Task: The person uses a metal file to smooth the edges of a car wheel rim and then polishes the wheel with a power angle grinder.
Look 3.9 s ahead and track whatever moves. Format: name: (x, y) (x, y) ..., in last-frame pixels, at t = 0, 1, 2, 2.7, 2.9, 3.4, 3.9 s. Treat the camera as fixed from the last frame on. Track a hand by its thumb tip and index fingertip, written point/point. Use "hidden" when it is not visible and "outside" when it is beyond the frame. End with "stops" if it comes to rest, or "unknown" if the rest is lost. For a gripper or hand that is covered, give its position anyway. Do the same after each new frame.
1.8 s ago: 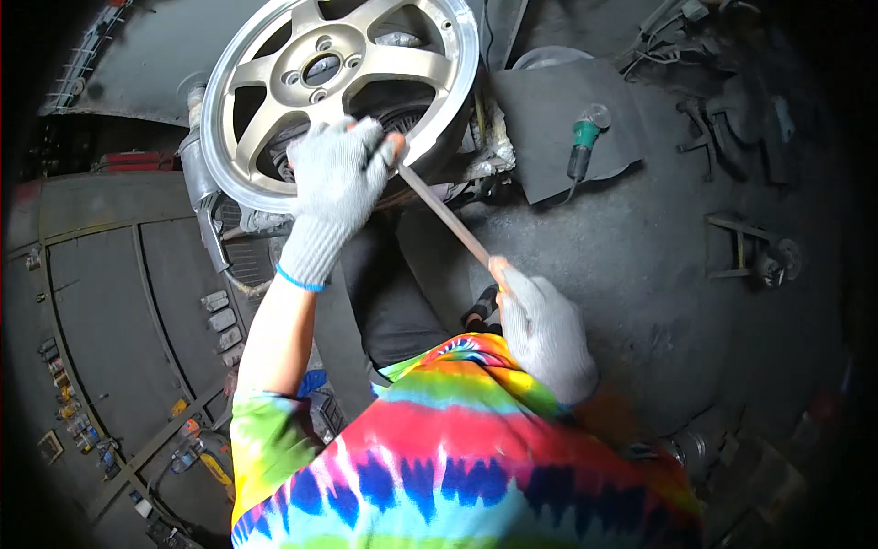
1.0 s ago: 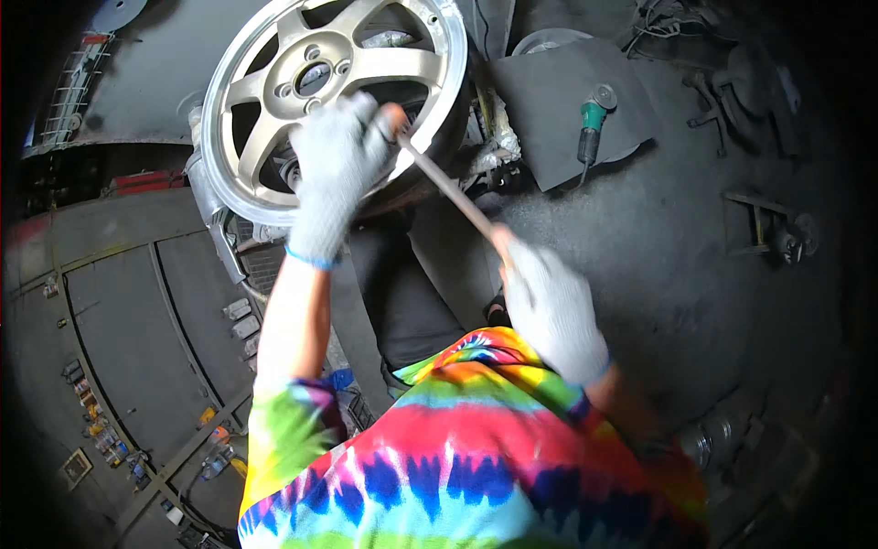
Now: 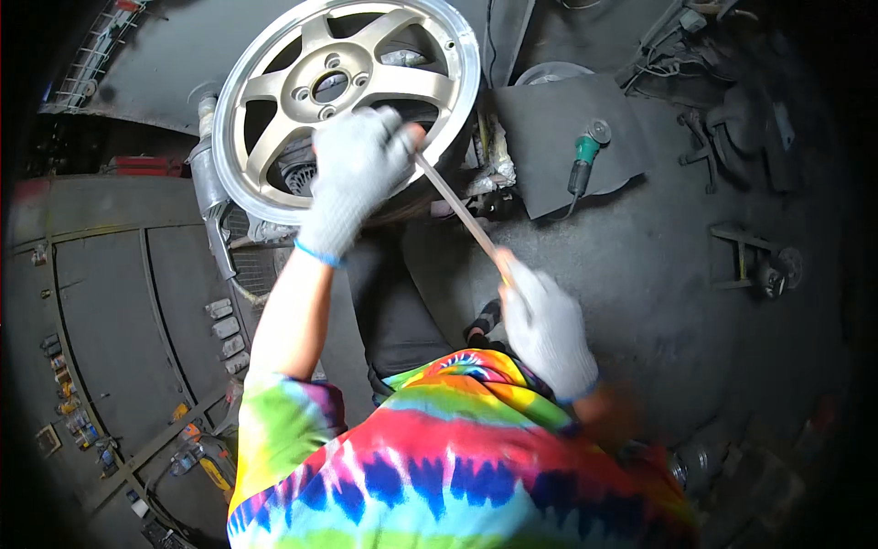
metal file with yellow-black handle: (462, 214) (422, 169) (419, 179) (419, 170) (437, 200) (431, 215) (448, 241)
left hand: (417, 129)/(388, 132) (381, 101)/(356, 114) (374, 117)/(352, 127) (371, 91)/(350, 94) (387, 113)/(360, 121) (380, 117)/(360, 124) (390, 126)/(370, 135)
right hand: (498, 287)/(497, 248) (475, 244)/(467, 210) (472, 259)/(466, 221) (458, 244)/(450, 198) (471, 270)/(464, 233) (471, 285)/(463, 254) (474, 298)/(471, 269)

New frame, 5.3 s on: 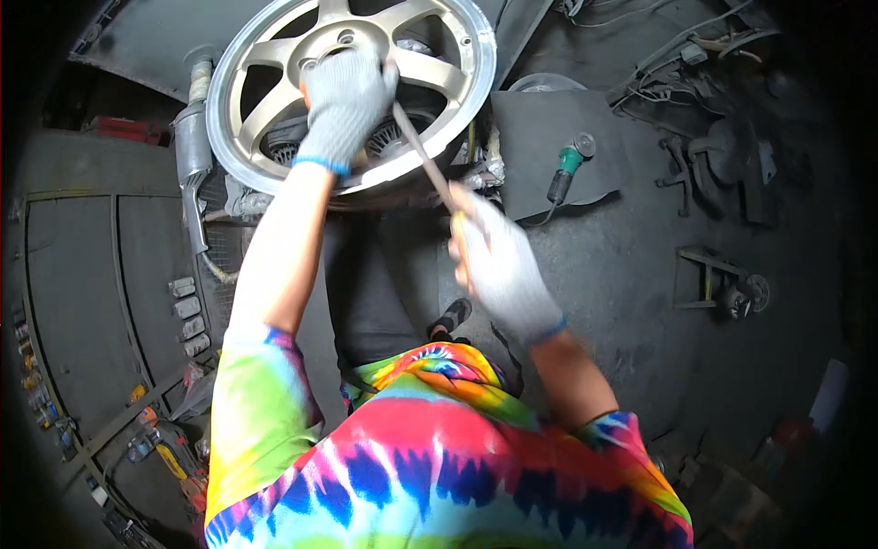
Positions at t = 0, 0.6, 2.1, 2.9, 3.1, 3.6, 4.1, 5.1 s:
metal file with yellow-black handle: (428, 165) (455, 195) (472, 223) (455, 134) (467, 141) (458, 180) (451, 192) (434, 150)
left hand: (396, 67)/(372, 76) (411, 82)/(383, 93) (425, 104)/(398, 111) (411, 39)/(376, 56) (424, 52)/(392, 81) (419, 99)/(384, 104) (413, 104)/(374, 107) (397, 81)/(372, 90)
right hand: (463, 239)/(453, 208) (485, 253)/(477, 225) (498, 277)/(486, 250) (494, 208)/(493, 176) (502, 224)/(505, 182) (488, 257)/(496, 208) (482, 275)/(489, 221) (472, 229)/(474, 189)

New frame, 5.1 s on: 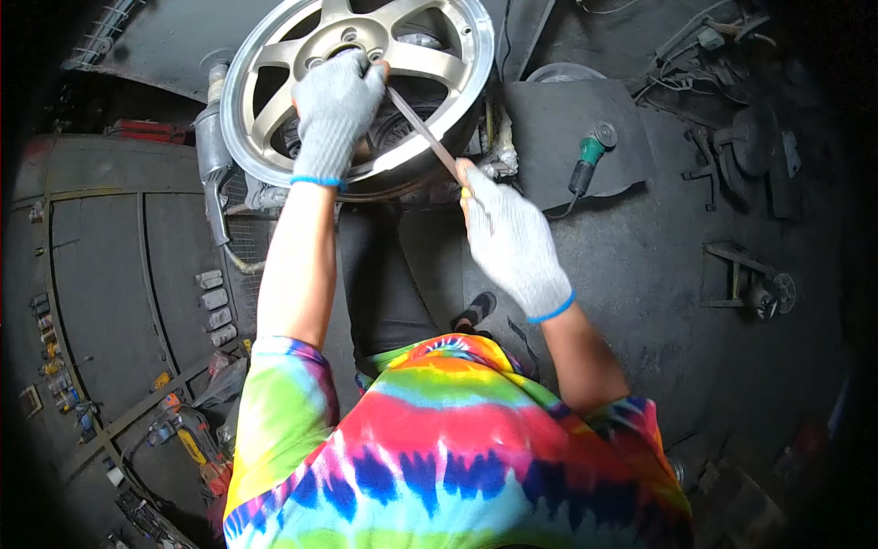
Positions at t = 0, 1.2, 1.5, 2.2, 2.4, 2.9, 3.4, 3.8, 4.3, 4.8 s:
metal file with yellow-black handle: (431, 140) (425, 133) (448, 182) (454, 197) (413, 144) (416, 152) (438, 205) (434, 206) (420, 177) (410, 154)
left hand: (392, 75)/(370, 86) (378, 64)/(358, 79) (400, 96)/(377, 107) (407, 108)/(380, 119) (377, 75)/(353, 88) (374, 80)/(351, 91) (392, 110)/(365, 123) (387, 116)/(366, 124) (364, 98)/(347, 108) (362, 82)/(347, 93)
right hand: (472, 217)/(472, 176) (463, 202)/(461, 165) (477, 245)/(480, 208) (479, 262)/(479, 221) (456, 220)/(454, 181) (451, 224)/(451, 184) (462, 264)/(462, 227) (467, 268)/(466, 229) (454, 234)/(450, 197) (449, 220)/(446, 183)

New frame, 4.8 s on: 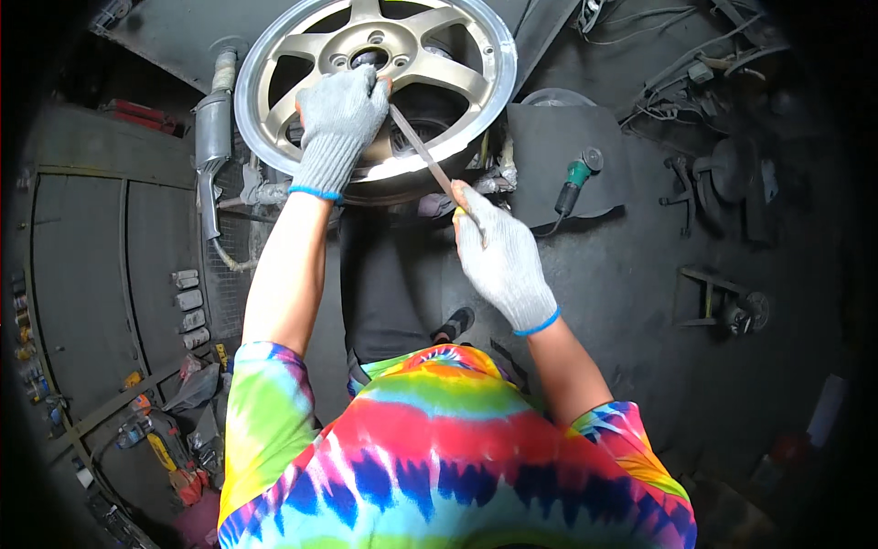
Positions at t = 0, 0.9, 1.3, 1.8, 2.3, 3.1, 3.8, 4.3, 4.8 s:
metal file with yellow-black handle: (429, 161) (458, 217) (465, 214) (459, 167) (451, 138) (565, 228) (527, 331) (481, 335) (441, 301)
left hand: (389, 86)/(370, 95) (415, 123)/(392, 130) (423, 119)/(393, 123) (415, 90)/(392, 96) (415, 66)/(391, 76) (444, 157)/(433, 135) (425, 151)/(425, 111) (356, 195)/(374, 158) (311, 157)/(312, 137)
right hand: (463, 227)/(464, 191) (483, 274)/(485, 238) (485, 269)/(488, 234) (487, 231)/(488, 200) (483, 202)/(484, 173) (566, 291)/(571, 264) (524, 363)/(526, 348) (477, 364)/(482, 353) (423, 320)/(434, 317)

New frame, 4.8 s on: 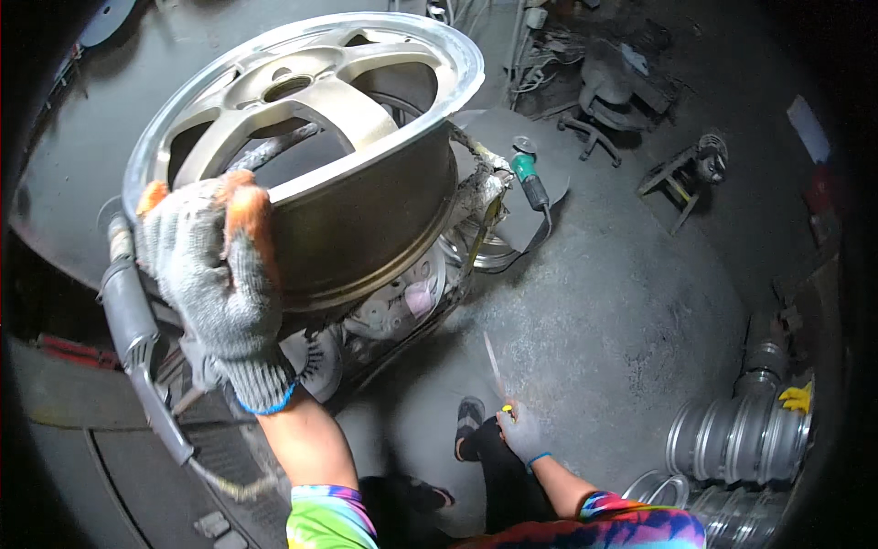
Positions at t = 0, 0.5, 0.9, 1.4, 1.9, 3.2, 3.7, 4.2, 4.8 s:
metal file with yellow-black handle: (499, 382) (498, 359) (494, 357) (493, 356) (492, 354) (495, 358) (495, 359) (484, 374) (570, 308)
six-spoke alloy wheel rim: (295, 110) (299, 109) (291, 107) (283, 109) (268, 109) (282, 98) (283, 96) (292, 94) (295, 94)
left hand: (255, 201)/(243, 179) (250, 181)/(244, 154) (256, 178)/(248, 156) (268, 177)/(258, 165) (270, 185)/(256, 159) (267, 171)/(249, 174) (270, 169)/(254, 180) (279, 188)/(279, 197) (426, 189)/(394, 147)
right hand: (498, 414)/(504, 403) (497, 387)/(507, 375) (493, 385)/(503, 372) (492, 383)/(501, 370) (495, 382)/(504, 369) (493, 380)/(502, 366) (492, 379)/(500, 365) (483, 401)/(484, 400) (557, 352)/(562, 348)

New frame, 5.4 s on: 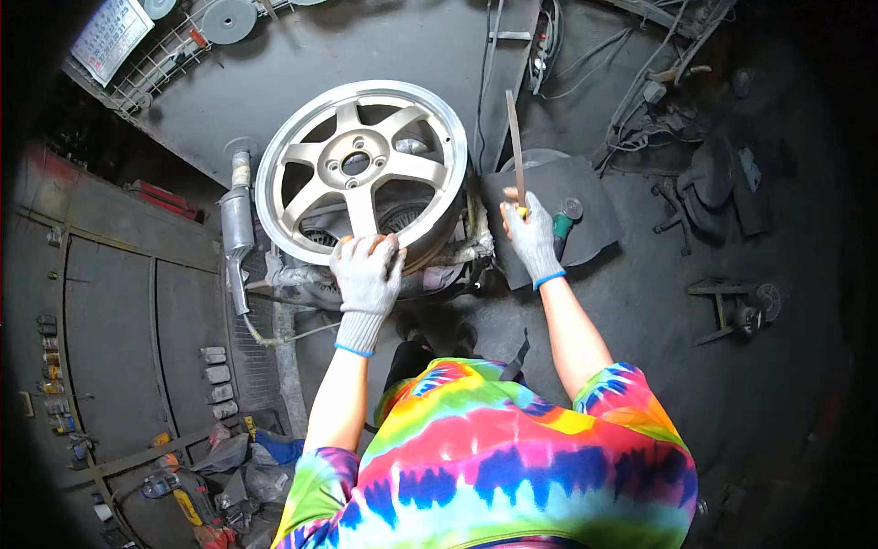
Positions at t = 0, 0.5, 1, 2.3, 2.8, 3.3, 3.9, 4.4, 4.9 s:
metal file with yellow-black handle: (519, 167) (476, 96) (483, 181) (530, 225) (525, 234) (525, 234) (525, 234) hidden hidden
six-spoke alloy wheel rim: (358, 166) (358, 169) (360, 172) (385, 162) (367, 162) (367, 166) (359, 166) stops
green angle grinder: (562, 226) (562, 226) (562, 226) (562, 226) (558, 238) (589, 230) (601, 259) (567, 298) (577, 295)
left hand: (397, 255)/(389, 244) (294, 261)/(271, 257) (261, 209)/(256, 190) (418, 271)/(400, 229) (401, 288)/(386, 243) (431, 275)/(405, 243) (575, 290)/(593, 283) (563, 332)/(574, 301) (563, 307)/(566, 288)
right hand: (502, 209)/(505, 198) (463, 125)/(465, 130) (456, 210)/(460, 216) (520, 249)/(533, 238) (540, 249)/(557, 248) (580, 245)/(580, 241) (635, 286)/(578, 286) (590, 357)/(536, 317) (585, 359)/(550, 317)

